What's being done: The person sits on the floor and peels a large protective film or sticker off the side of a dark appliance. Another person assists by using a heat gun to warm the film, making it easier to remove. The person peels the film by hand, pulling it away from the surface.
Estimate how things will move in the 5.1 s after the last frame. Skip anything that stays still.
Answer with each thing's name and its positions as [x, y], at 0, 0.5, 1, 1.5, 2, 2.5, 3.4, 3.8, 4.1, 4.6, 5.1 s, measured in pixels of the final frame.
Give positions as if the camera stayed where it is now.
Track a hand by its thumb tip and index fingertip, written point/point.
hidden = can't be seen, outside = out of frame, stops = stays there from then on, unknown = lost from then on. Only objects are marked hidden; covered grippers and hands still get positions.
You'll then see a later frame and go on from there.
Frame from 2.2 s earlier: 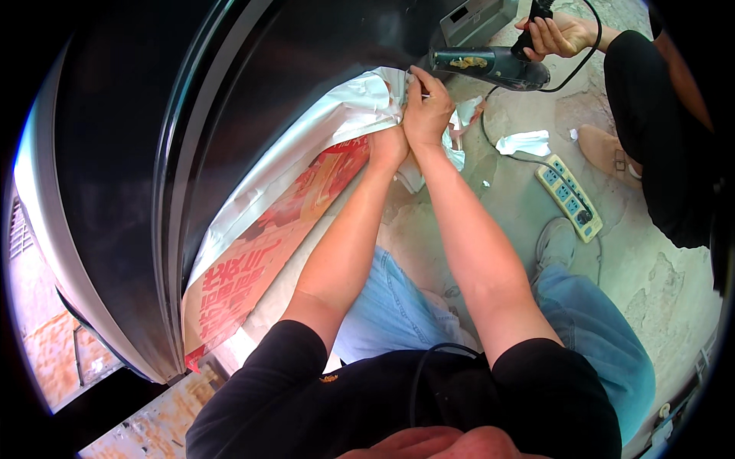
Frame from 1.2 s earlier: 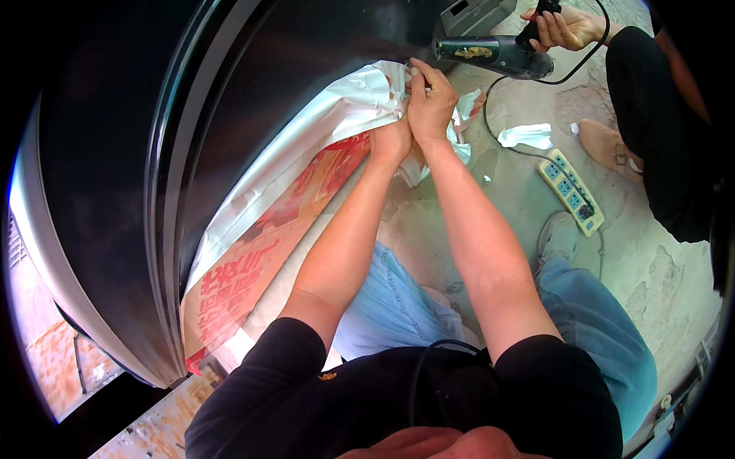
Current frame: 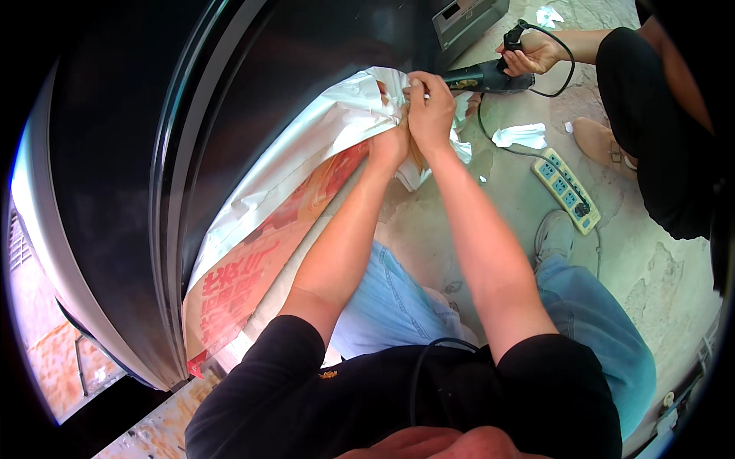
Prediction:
large white-backed sticker film with red print: [308, 156] [309, 163] [312, 166] [312, 164] [304, 173] [306, 170] [302, 181] [302, 181] [306, 178] stops
left hand: [407, 105]/[390, 87] [416, 112]/[393, 85] [413, 122]/[401, 97] [412, 122]/[399, 96] [414, 119]/[402, 109] [406, 121]/[393, 110] [410, 123]/[389, 104] [408, 127]/[383, 105] [407, 131]/[383, 107] [396, 132]/[369, 106] [395, 132]/[370, 109]
right hand: [416, 83]/[410, 77] [407, 98]/[406, 79] [408, 105]/[400, 86] [409, 111]/[402, 94] [426, 100]/[417, 117] [414, 103]/[405, 120] [412, 106]/[408, 124] [411, 108]/[407, 127] [411, 109]/[409, 127] [427, 93]/[425, 92] [440, 101]/[439, 99]

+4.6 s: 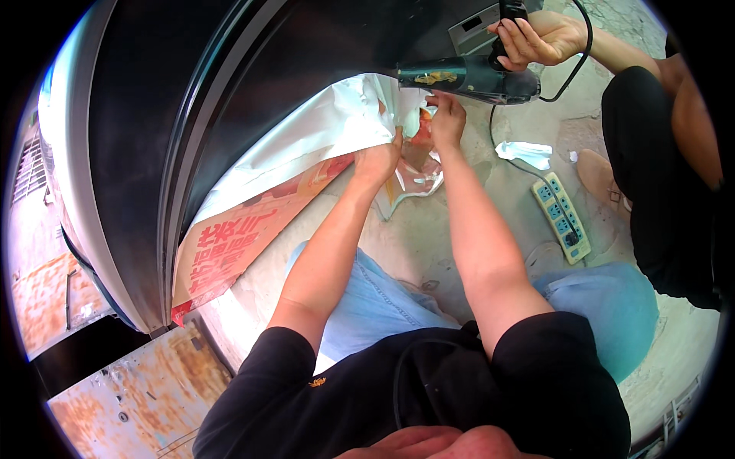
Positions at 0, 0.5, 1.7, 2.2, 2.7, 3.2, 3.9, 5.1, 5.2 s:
left hand: [397, 131]/[375, 102] [396, 130]/[377, 105] [395, 132]/[375, 113] [397, 134]/[379, 117] [396, 131]/[377, 116] [398, 130]/[377, 107] [396, 133]/[372, 111] stops
right hand: [436, 98]/[436, 97] [449, 108]/[449, 106] [417, 89]/[419, 92] [416, 89]/[419, 93] [416, 88]/[418, 94] [471, 102]/[468, 101] [423, 97]/[423, 90] stops

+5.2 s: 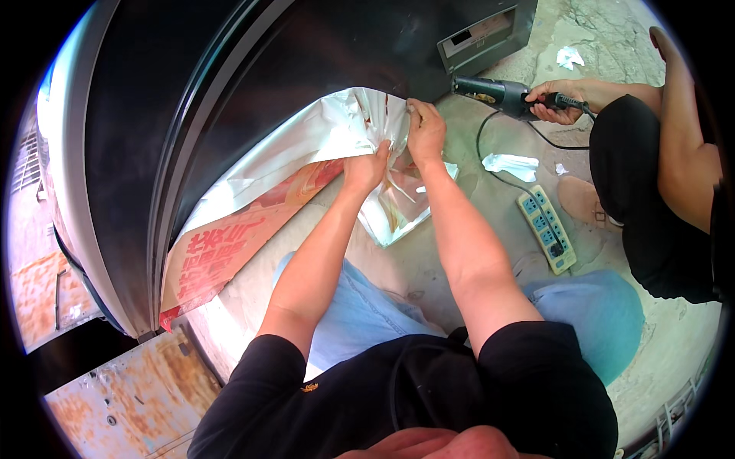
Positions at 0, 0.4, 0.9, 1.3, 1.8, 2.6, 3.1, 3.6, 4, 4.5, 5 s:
left hand: [388, 143]/[365, 124] [387, 143]/[364, 123] [395, 143]/[381, 129] [395, 145]/[379, 126] [380, 143]/[365, 121] stops
right hand: [413, 108]/[409, 102] [422, 112]/[424, 109] [408, 109]/[398, 118] [408, 114]/[397, 121] [423, 119]/[429, 119] [407, 108]/[406, 105] stops

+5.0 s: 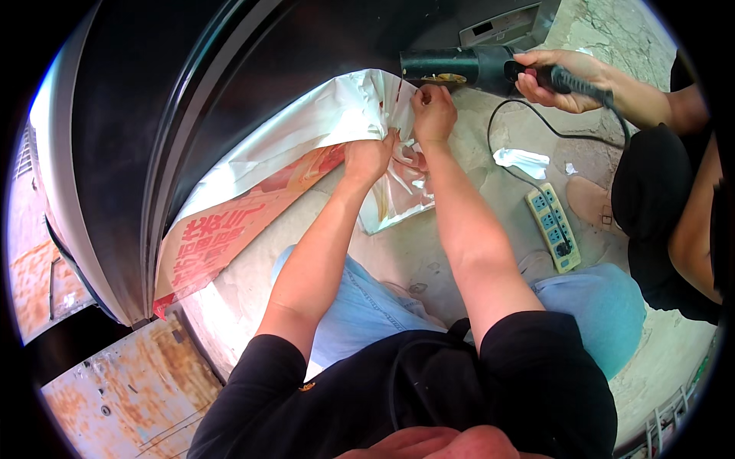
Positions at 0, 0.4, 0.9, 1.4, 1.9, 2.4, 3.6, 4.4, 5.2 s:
left hand: [395, 132]/[376, 109] [392, 131]/[376, 109] [389, 128]/[375, 109] [392, 131]/[376, 112] [397, 133]/[378, 116] [395, 133]/[379, 117] [393, 132]/[375, 108] [394, 133]/[377, 106] [391, 135]/[373, 124]
right hand: [418, 92]/[421, 93] [417, 96]/[420, 94] [420, 94]/[421, 92] [417, 95]/[421, 95] [419, 94]/[421, 93] [417, 95]/[420, 95] [422, 97]/[419, 93] [431, 103]/[433, 100] [433, 106]/[432, 103]

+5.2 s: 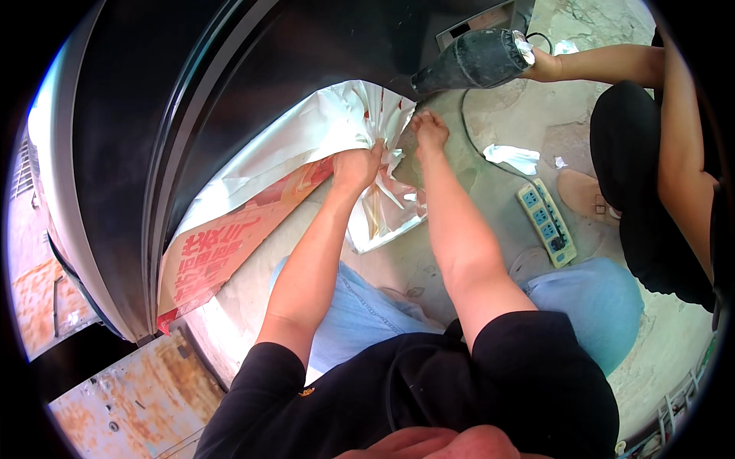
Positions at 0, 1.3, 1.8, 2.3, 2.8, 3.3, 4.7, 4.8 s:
left hand: [384, 142]/[367, 132] [384, 137]/[369, 128] [382, 139]/[366, 124] [389, 144]/[373, 124] [397, 145]/[380, 125] [392, 143]/[378, 133] [399, 149]/[383, 133] [398, 149]/[381, 131]
right hand: [426, 111]/[424, 108] [428, 106]/[424, 104] [421, 110]/[421, 107] [419, 106]/[398, 112] [420, 110]/[407, 115] [417, 112]/[404, 123] [419, 118]/[403, 130] [420, 116]/[405, 129]

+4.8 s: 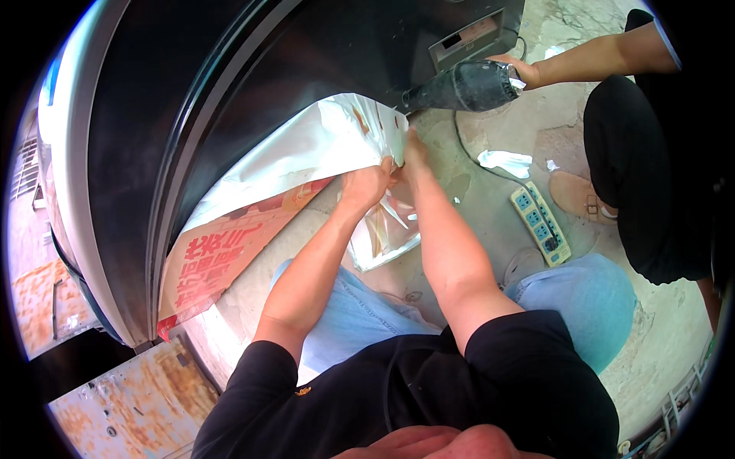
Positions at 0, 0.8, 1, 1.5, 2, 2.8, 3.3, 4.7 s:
right hand: [412, 126]/[398, 138] [414, 115]/[416, 114] [412, 115]/[414, 116] [410, 123]/[412, 123] [422, 114]/[421, 113] [413, 114]/[411, 115] stops

